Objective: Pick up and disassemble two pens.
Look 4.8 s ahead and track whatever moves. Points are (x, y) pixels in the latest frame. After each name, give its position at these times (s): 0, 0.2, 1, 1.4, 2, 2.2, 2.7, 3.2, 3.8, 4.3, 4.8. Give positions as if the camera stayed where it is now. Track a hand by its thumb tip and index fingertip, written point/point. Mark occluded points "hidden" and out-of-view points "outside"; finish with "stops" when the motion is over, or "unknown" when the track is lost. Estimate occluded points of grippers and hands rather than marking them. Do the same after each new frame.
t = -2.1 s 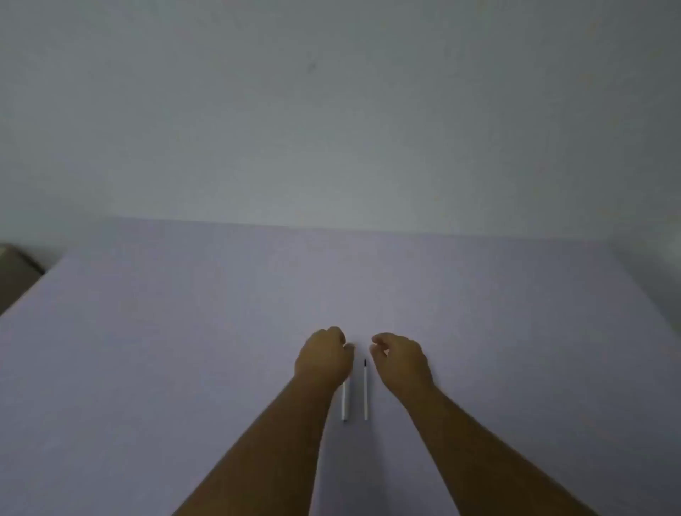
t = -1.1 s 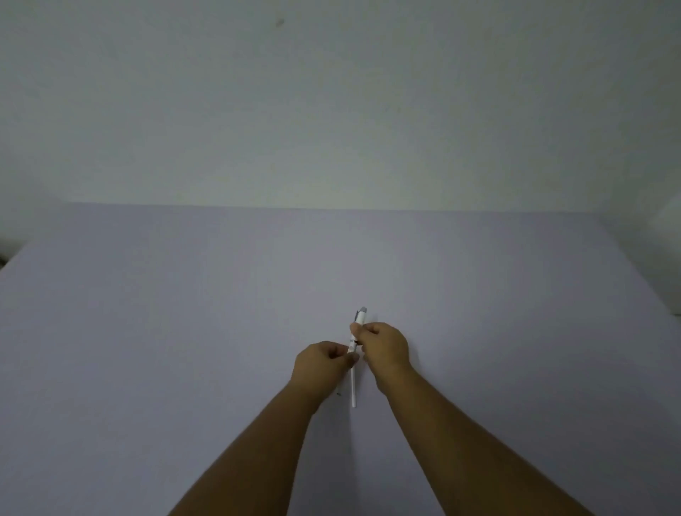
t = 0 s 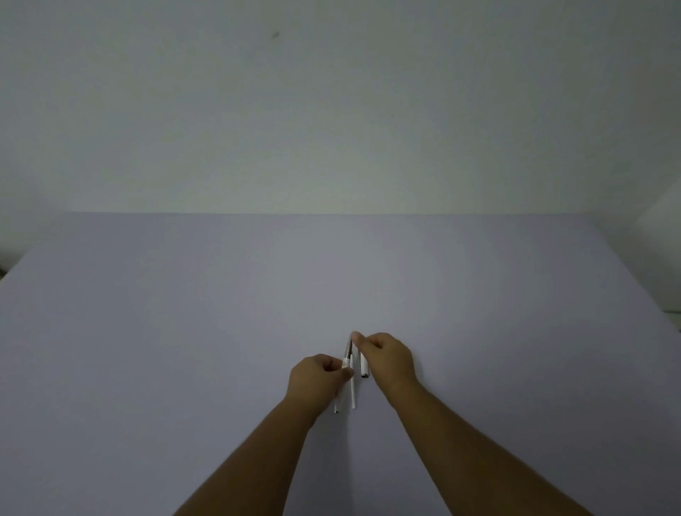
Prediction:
white pen barrel: (342, 383) (347, 378) (349, 381) (349, 386) (350, 385) (349, 382) (350, 374) (349, 372) (358, 373) (358, 377) (339, 380)
silver pen tip section: (349, 348) (357, 336) (364, 333) (364, 339) (364, 338) (362, 334) (364, 329) (364, 325) (369, 318) (384, 297) (383, 366)
clear ink refill with dark ink: hidden hidden hidden hidden hidden hidden hidden hidden hidden (368, 328) (342, 341)
left hand: (348, 366)/(346, 371) (354, 358)/(354, 369) (358, 354)/(357, 365) (356, 358)/(356, 366) (357, 355)/(359, 367) (354, 353)/(354, 363) (357, 346)/(357, 356) (356, 344)/(355, 358) (364, 350)/(363, 337) (362, 356)/(365, 341) (343, 360)/(342, 349)
right hand: (353, 332)/(361, 351) (344, 335)/(359, 350) (356, 336)/(353, 332) (355, 333)/(356, 337) (353, 328)/(354, 327) (353, 332)/(351, 324) (354, 325)/(355, 321) (353, 324)/(351, 313) (368, 315)/(357, 304) (378, 295)/(377, 282) (379, 367)/(377, 368)

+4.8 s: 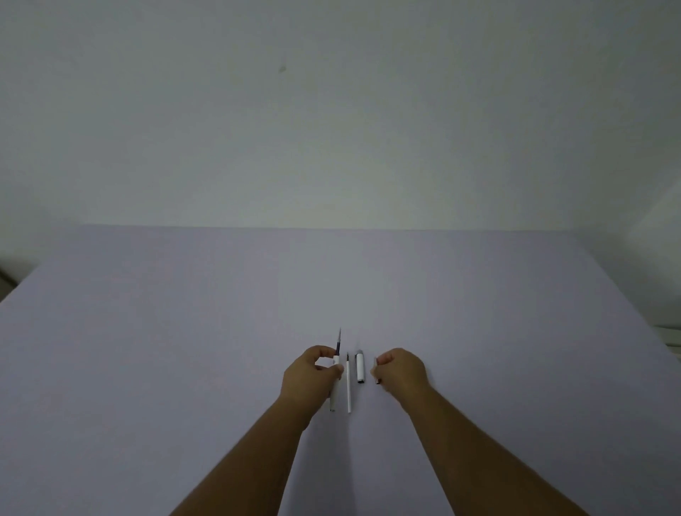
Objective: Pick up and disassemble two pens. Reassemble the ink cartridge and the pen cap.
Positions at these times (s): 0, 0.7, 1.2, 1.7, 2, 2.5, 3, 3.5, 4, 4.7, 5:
white pen barrel: (335, 381) (338, 391) (349, 382) (334, 391) (338, 394) (326, 389) (312, 393) (324, 376) (339, 367) (331, 379) (331, 380)
white ink refill with black tip: (348, 383) (348, 383) (348, 383) (348, 383) (348, 383) (348, 383) (341, 378) (352, 342) (352, 352) (340, 360) (339, 363)
clear ink refill with dark ink: (338, 345) (342, 356) (358, 340) (383, 380) (377, 382) stops
left hand: (339, 363)/(338, 353) (343, 373)/(341, 362) (355, 366)/(355, 357) (339, 374)/(335, 369) (343, 377)/(337, 375) (332, 371)/(327, 368) (320, 375)/(314, 370) (331, 375)/(330, 367) (347, 366)/(346, 359) (339, 369)/(340, 357) (338, 374)/(339, 361)
right hand: (375, 372)/(373, 373) (372, 368)/(374, 367) (354, 332)/(354, 338) (373, 362)/(379, 367) (375, 364)/(382, 365) (357, 362)/(361, 367) (348, 383)/(349, 385) (352, 343)/(348, 347) (358, 335)/(356, 341) (373, 359)/(378, 367) (373, 373)/(378, 372)

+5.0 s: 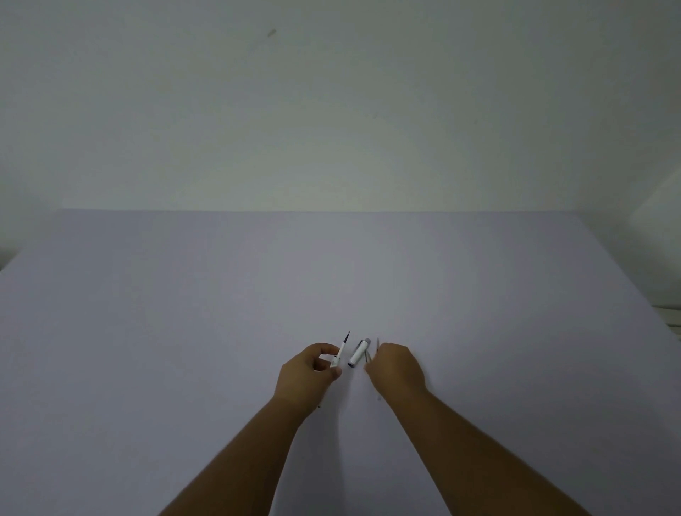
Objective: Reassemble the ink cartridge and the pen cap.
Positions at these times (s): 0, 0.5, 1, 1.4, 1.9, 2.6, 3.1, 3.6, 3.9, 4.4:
white pen barrel: (332, 370) (336, 367) (345, 360) (349, 352) (357, 347) (371, 338) (366, 338) (371, 337) (376, 335) (373, 341)
silver pen tip section: (367, 357) (376, 319) (366, 324) (366, 327) (373, 326) (392, 321) (382, 321) (387, 321) (393, 318) (392, 326)
white ink refill with black tip: (339, 353) (345, 353) (354, 348) hidden hidden hidden hidden hidden hidden hidden
left hand: (339, 365)/(340, 351) (343, 363)/(345, 351) (351, 359)/(354, 345) (358, 352)/(353, 345) (363, 347)/(359, 339) (374, 340)/(367, 330) (370, 341)/(364, 331) (374, 340)/(366, 328) (378, 339)/(371, 330) (377, 344)/(371, 338)
right hand: (374, 361)/(379, 360) (375, 320)/(370, 322) (360, 331)/(357, 329) (352, 330)/(361, 338) (361, 317)/(361, 327) (367, 310)/(395, 330) (369, 315)/(369, 320) (370, 311)/(373, 319) (374, 308)/(374, 321) (369, 310)/(395, 337)

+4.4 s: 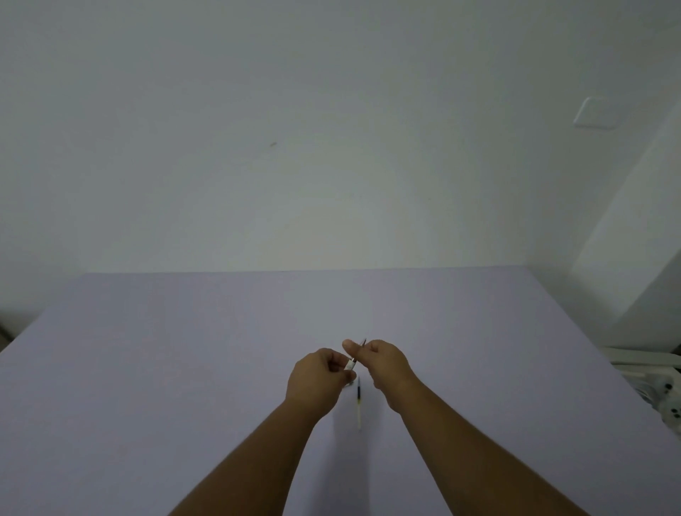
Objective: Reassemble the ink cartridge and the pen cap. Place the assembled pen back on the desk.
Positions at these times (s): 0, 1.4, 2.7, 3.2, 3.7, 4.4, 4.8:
white pen barrel: (349, 367) (337, 381) (303, 388) (315, 387) (324, 385) (332, 387) (337, 410)
white pen cap with clip: (348, 385) (348, 385) (342, 356) (342, 368) (344, 369) (345, 365) (341, 373)
silver pen tip section: (360, 349) (353, 343) (321, 366) (327, 377) hidden hidden hidden
left hand: (352, 370)/(347, 364) (351, 362)/(344, 360) (310, 380)/(313, 381) (318, 384)/(321, 384) (325, 385)/(330, 383) (333, 380)/(334, 382) (337, 388)/(336, 391)
right hand: (344, 340)/(365, 361) (343, 339)/(344, 341) (345, 357)/(337, 352) (350, 365)/(340, 365) (352, 363)/(341, 366) (368, 368)/(362, 365) (359, 396)/(361, 395)

